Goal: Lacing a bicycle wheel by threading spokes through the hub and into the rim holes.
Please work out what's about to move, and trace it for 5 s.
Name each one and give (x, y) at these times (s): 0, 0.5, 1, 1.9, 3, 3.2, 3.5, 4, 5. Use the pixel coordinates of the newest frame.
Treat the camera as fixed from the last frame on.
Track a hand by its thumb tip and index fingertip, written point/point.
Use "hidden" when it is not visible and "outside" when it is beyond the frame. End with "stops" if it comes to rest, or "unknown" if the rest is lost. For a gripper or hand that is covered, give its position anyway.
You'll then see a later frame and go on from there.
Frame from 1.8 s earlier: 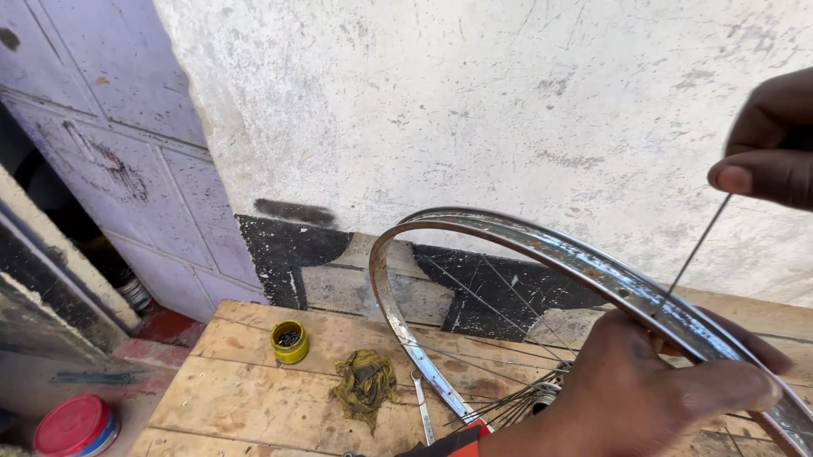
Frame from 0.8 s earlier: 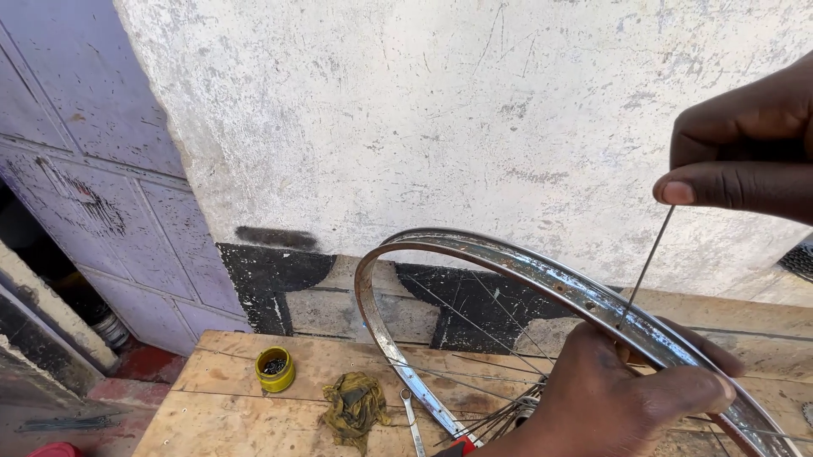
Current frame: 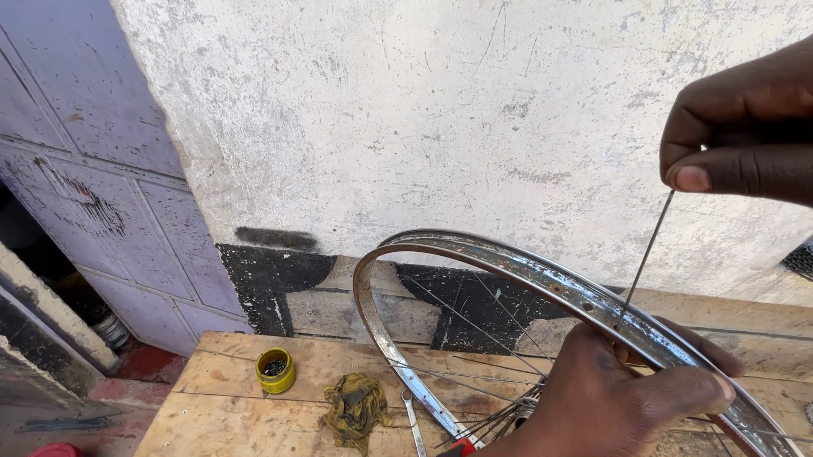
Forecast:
rusty chrome bicycle rim: (572, 396) (526, 344) (498, 310) (467, 266) (458, 248) stops
silver wheel hub with spokes: (527, 409) (504, 334) (478, 340) (393, 384) (389, 389) (389, 382) (382, 381) (363, 392) (395, 419)
left hand: (723, 383)/(735, 368) (582, 243)/(596, 247) (503, 218)/(528, 255) (373, 316)/(375, 336) (396, 365)/(406, 361) (406, 382)/(394, 356) (401, 386)/(367, 347) (385, 399)/(363, 352) outside
right hand: (668, 182)/(695, 201) (769, 298)/(739, 284) (656, 270)/(653, 287) (609, 196)/(612, 207) outside (613, 448)/(606, 449) (619, 450)/(606, 435) (467, 433)/(468, 394) (380, 418)/(389, 414)

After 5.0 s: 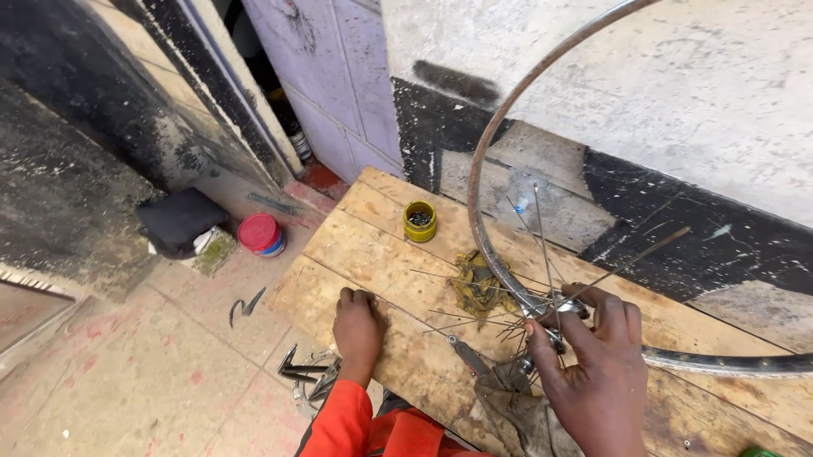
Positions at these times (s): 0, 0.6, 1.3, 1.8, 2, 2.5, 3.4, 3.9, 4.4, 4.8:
silver wheel hub with spokes: (546, 336) (617, 348) (675, 368) (660, 366) (669, 366) (676, 378) (671, 370) (648, 382) (634, 373) (655, 384)
left hand: (372, 303)/(370, 301) (563, 358)/(563, 355) (666, 393)/(683, 386) (636, 403)/(591, 356) (656, 399)/(637, 354) (685, 392)/(687, 389) (672, 381)/(670, 374) (665, 359)/(659, 377) (649, 341)/(659, 380) (664, 353)/(668, 384)
right hand: (531, 328)/(540, 328) (598, 336)/(606, 334) (693, 401)/(674, 390) (702, 418)/(691, 414) (700, 409)/(692, 415) (679, 404)/(683, 404) outside (647, 388)/(641, 373) (691, 416)/(682, 418) (699, 430)/(700, 418)

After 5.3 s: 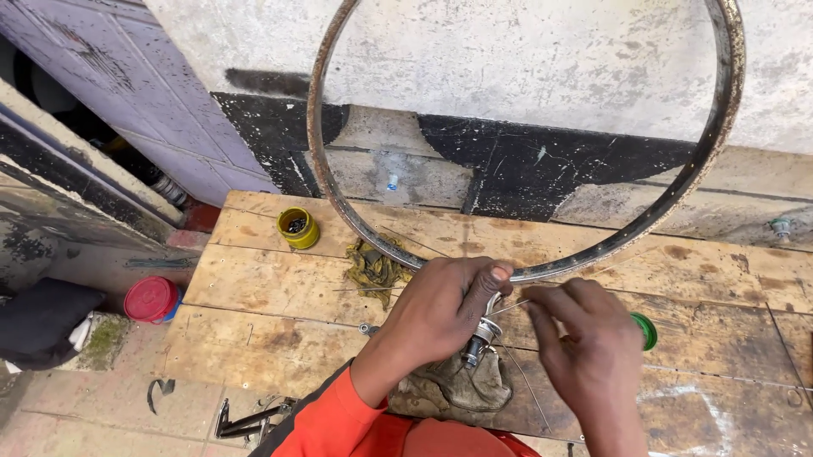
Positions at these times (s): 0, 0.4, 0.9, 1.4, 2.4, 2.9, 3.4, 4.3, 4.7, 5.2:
silver wheel hub with spokes: (489, 311) (492, 311) (503, 314) (498, 313) (525, 295) (523, 293) (526, 291) (523, 300) (514, 298) (515, 300)
left hand: (509, 270)/(496, 305) (548, 256)/(496, 298) (562, 254)/(522, 298) (530, 264)/(541, 276) (491, 286)/(511, 293) (487, 282)/(509, 292) (491, 282)/(511, 293) (497, 294)/(476, 305) (480, 292)/(451, 304) (464, 288)/(445, 317)
right hand: (527, 301)/(525, 294) (530, 292)/(545, 277) (507, 309)/(533, 273) (501, 319)/(521, 273) (530, 316)/(553, 278) (530, 312)/(551, 279) (532, 312)/(552, 281) (528, 323)/(543, 294) (524, 320)/(533, 292) (521, 320)/(533, 294)

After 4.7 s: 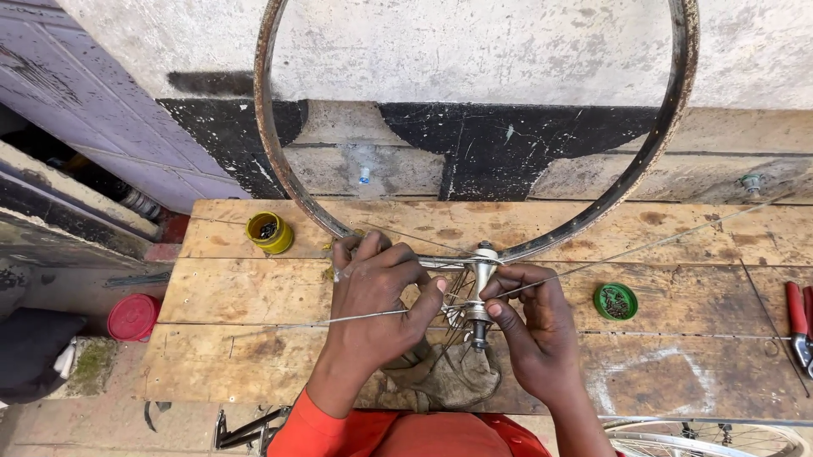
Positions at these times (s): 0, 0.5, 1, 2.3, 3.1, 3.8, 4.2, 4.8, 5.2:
silver wheel hub with spokes: (481, 283) (483, 285) (485, 284) (495, 295) (497, 306) (495, 307) (488, 308) (480, 310) (491, 312)
left hand: (444, 282)/(419, 296) (428, 278)/(415, 309) (426, 285)/(459, 282) (461, 258)/(425, 304) (478, 271)/(433, 314) (472, 272)/(425, 314) (440, 262)/(412, 307) (490, 292)/(488, 288) (520, 274)/(514, 290)
right hand: (494, 304)/(501, 275) (491, 305)/(501, 276) (493, 305)/(502, 276) (513, 314)/(521, 280) (513, 325)/(525, 290) (513, 324)/(525, 289) (503, 326)/(515, 291) (510, 303)/(498, 283) (498, 297)/(482, 288)

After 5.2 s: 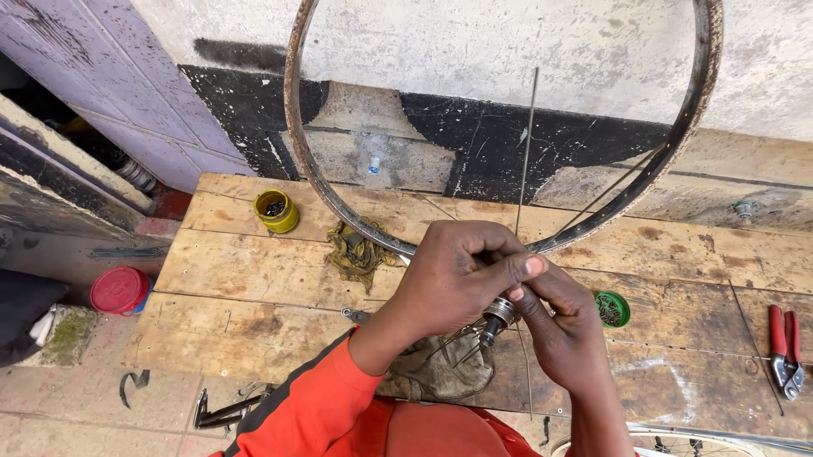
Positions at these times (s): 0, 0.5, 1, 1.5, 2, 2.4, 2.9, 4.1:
silver wheel hub with spokes: (506, 298) (524, 275) (516, 273) (515, 270) (508, 273) (497, 272) (481, 294) (481, 290)
left hand: (543, 261)/(533, 277) (580, 207)/(578, 176) (573, 188)/(579, 139) (575, 182)/(580, 135) (569, 185)/(574, 147) (523, 209)/(517, 195) (512, 209)/(519, 208) (459, 315)/(461, 304)
right hand: (511, 287)/(495, 277) (537, 245)/(535, 275) (533, 238)/(531, 272) (528, 235)/(519, 260) (524, 239)/(513, 258) (519, 258)/(522, 249) (498, 273)/(506, 265) (491, 272)/(481, 270)

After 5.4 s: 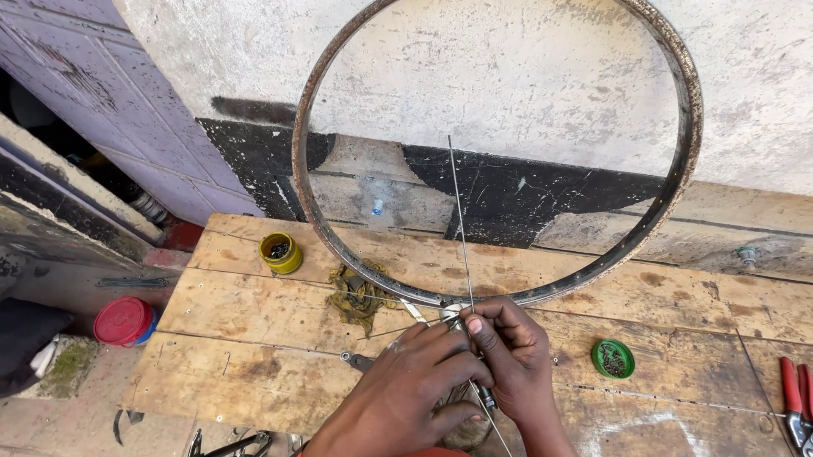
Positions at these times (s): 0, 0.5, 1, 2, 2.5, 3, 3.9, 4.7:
silver wheel hub with spokes: (465, 349) (460, 347) (461, 355) (466, 356) (504, 373) (506, 368) (493, 332) (561, 308)
left hand: (479, 412)/(484, 382) (486, 391)/(482, 393) (466, 346)/(463, 345) (480, 350)/(478, 353) (507, 407)/(494, 355) (518, 412)/(509, 361) (484, 366)/(487, 331) (429, 26)/outside
right hand: (472, 319)/(463, 318) (469, 320)/(461, 319) (486, 333)/(472, 317) (493, 338)/(490, 323) (512, 340)/(521, 338) (546, 352)/(539, 344) (505, 331)/(506, 332) (592, 279)/(599, 269)

